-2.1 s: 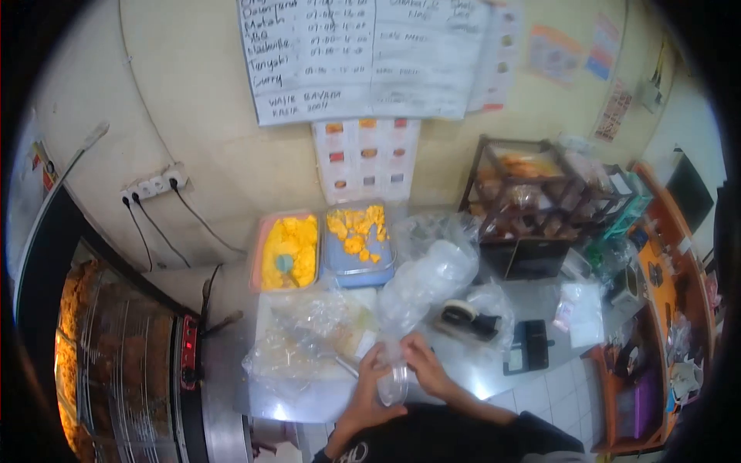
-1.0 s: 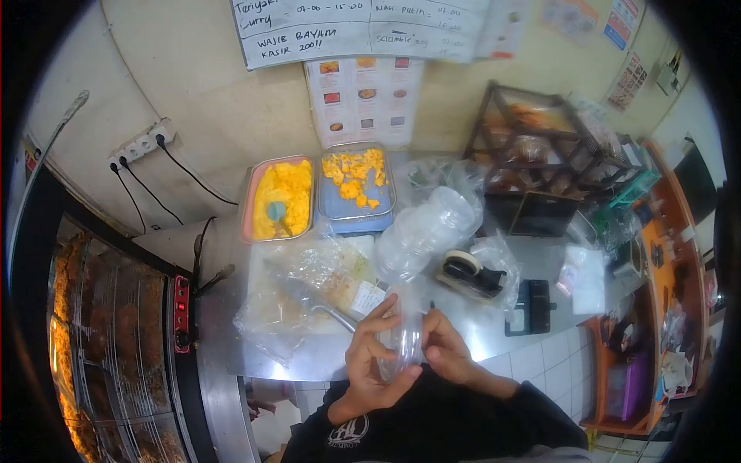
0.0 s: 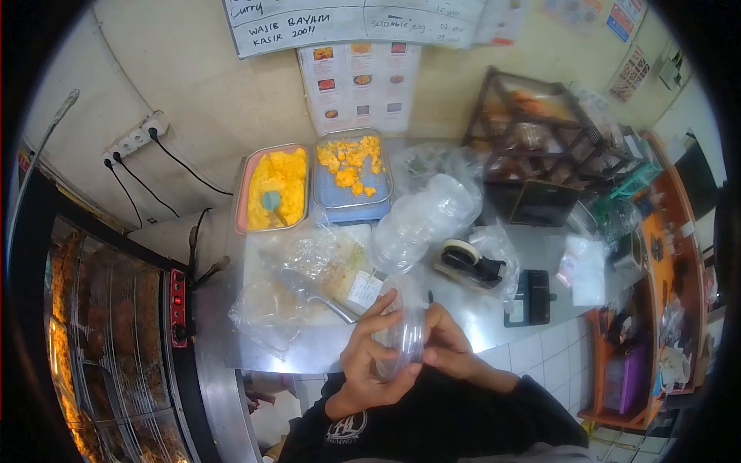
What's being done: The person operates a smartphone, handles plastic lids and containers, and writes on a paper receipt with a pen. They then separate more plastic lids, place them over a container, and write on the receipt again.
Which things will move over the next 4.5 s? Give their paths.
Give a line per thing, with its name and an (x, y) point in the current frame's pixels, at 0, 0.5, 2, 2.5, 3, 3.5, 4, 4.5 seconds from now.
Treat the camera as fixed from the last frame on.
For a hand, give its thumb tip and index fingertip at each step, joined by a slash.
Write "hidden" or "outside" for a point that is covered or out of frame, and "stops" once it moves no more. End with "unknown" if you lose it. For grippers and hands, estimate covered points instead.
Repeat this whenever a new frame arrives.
stack of clear round plastic lids: (403, 329) (404, 325) (401, 308) (399, 289) (372, 310) (388, 342) (385, 345) (401, 322)
left hand: (417, 358)/(391, 354) (416, 351)/(391, 349) (406, 357)/(389, 338) (380, 331)/(354, 305) (376, 325)/(363, 299) (400, 335)/(373, 320) (380, 323)/(366, 317) (384, 329)/(374, 314)
right hand: (423, 357)/(423, 341) (425, 349)/(423, 337) (411, 365)/(421, 359) (422, 316)/(420, 314) (421, 333)/(433, 284) (418, 360)/(417, 353) (415, 372)/(416, 369) (428, 324)/(421, 298)

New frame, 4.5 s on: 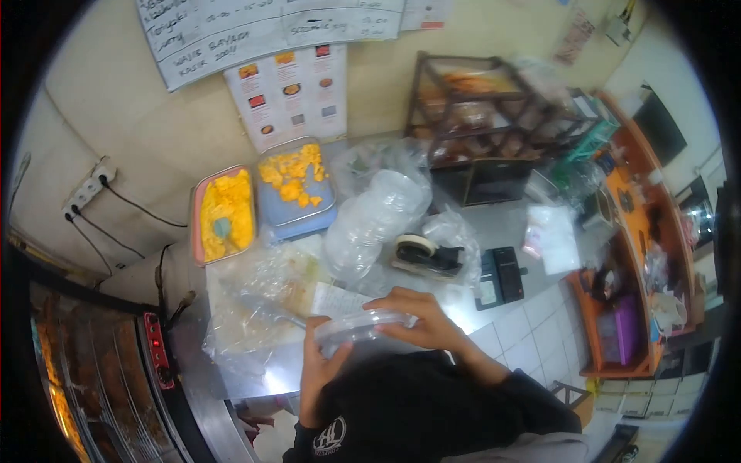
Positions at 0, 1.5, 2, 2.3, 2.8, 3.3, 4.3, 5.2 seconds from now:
stack of clear round plastic lids: (364, 329) (324, 341) (324, 337) (328, 365) (329, 356) stops
black pen: (400, 307) (400, 307) (400, 307) (400, 307) (398, 315) (399, 308) (412, 330) (410, 329)
left hand: (345, 339)/(332, 326) (305, 346)/(287, 326) (310, 344)/(296, 330) (329, 337)/(321, 327) (369, 334)/(371, 322) (368, 338)/(374, 325) (374, 340)/(388, 332) (374, 339)/(387, 331)
right hand: (383, 330)/(369, 305) (520, 281)/(520, 281) (528, 280)/(530, 284) (422, 313)/(426, 307) (400, 321)/(394, 316) (411, 298)/(403, 305) (398, 329)/(399, 327) (396, 334)/(402, 330)

